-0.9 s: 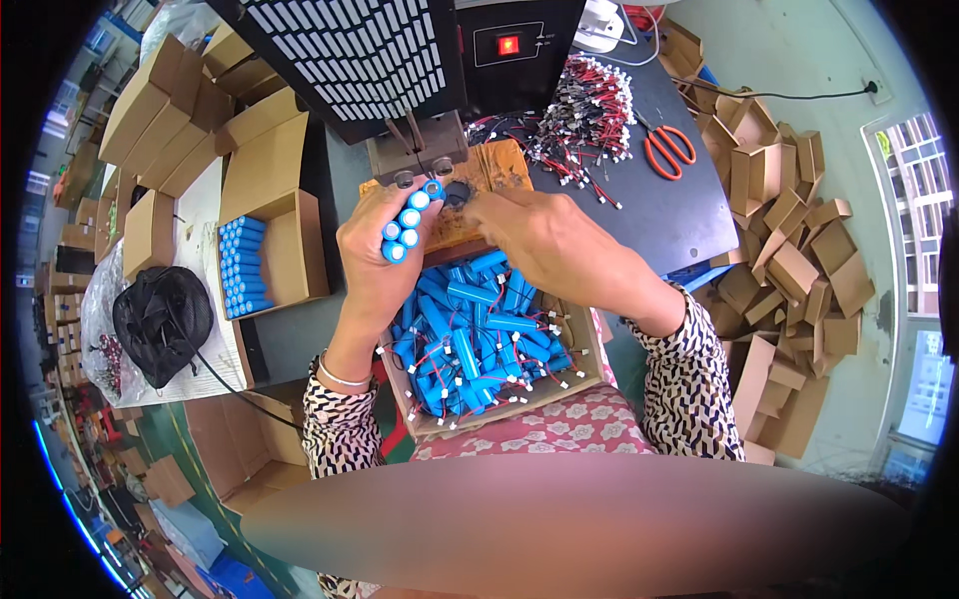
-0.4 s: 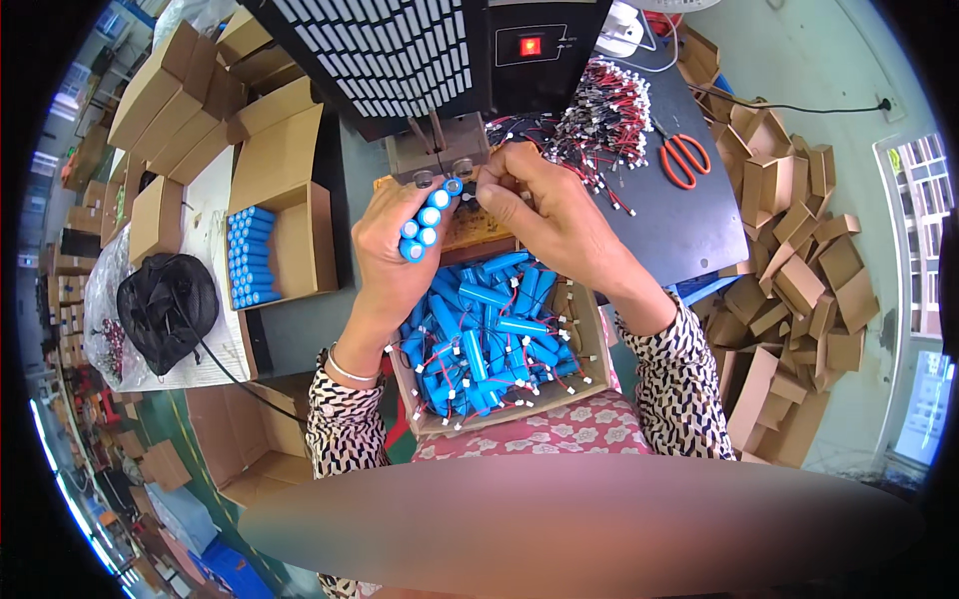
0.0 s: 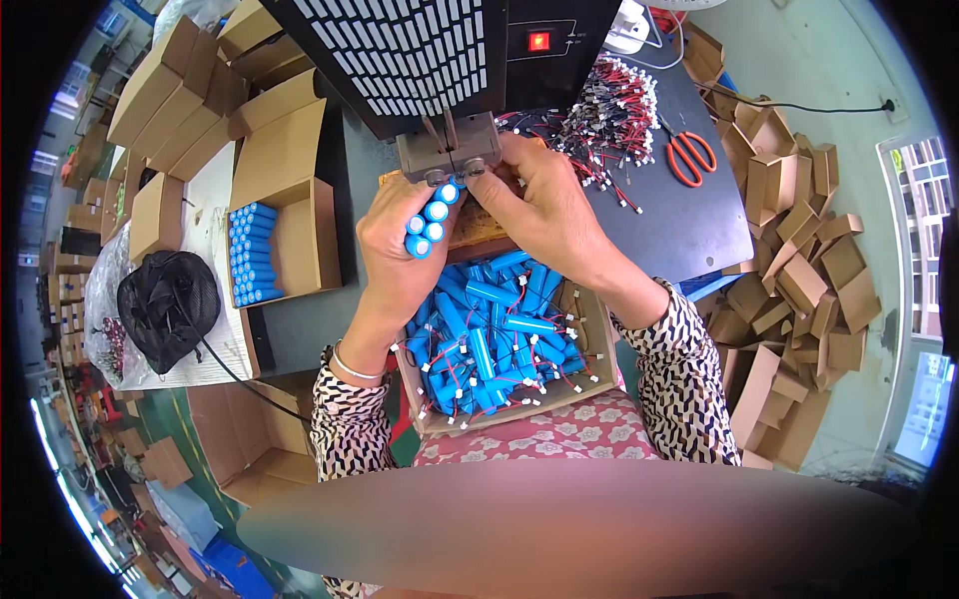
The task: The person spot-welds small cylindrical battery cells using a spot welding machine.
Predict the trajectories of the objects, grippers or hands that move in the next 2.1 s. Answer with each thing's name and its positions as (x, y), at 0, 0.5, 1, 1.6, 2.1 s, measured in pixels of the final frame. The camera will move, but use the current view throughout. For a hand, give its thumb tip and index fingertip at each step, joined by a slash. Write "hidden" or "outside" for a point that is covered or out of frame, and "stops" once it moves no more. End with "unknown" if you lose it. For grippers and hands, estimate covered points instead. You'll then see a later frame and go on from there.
bunch of blue battery cells: (429, 222) (417, 221) (434, 212) (460, 201) (444, 208)
left hand: (449, 199)/(445, 174) (446, 192)/(441, 172) (468, 202)/(454, 186) (478, 201)/(467, 186) (472, 194)/(462, 177)
right hand: (475, 174)/(478, 170) (489, 184)/(493, 184) (647, 205)/(642, 187) (658, 194)/(657, 182) (509, 198)/(509, 200)

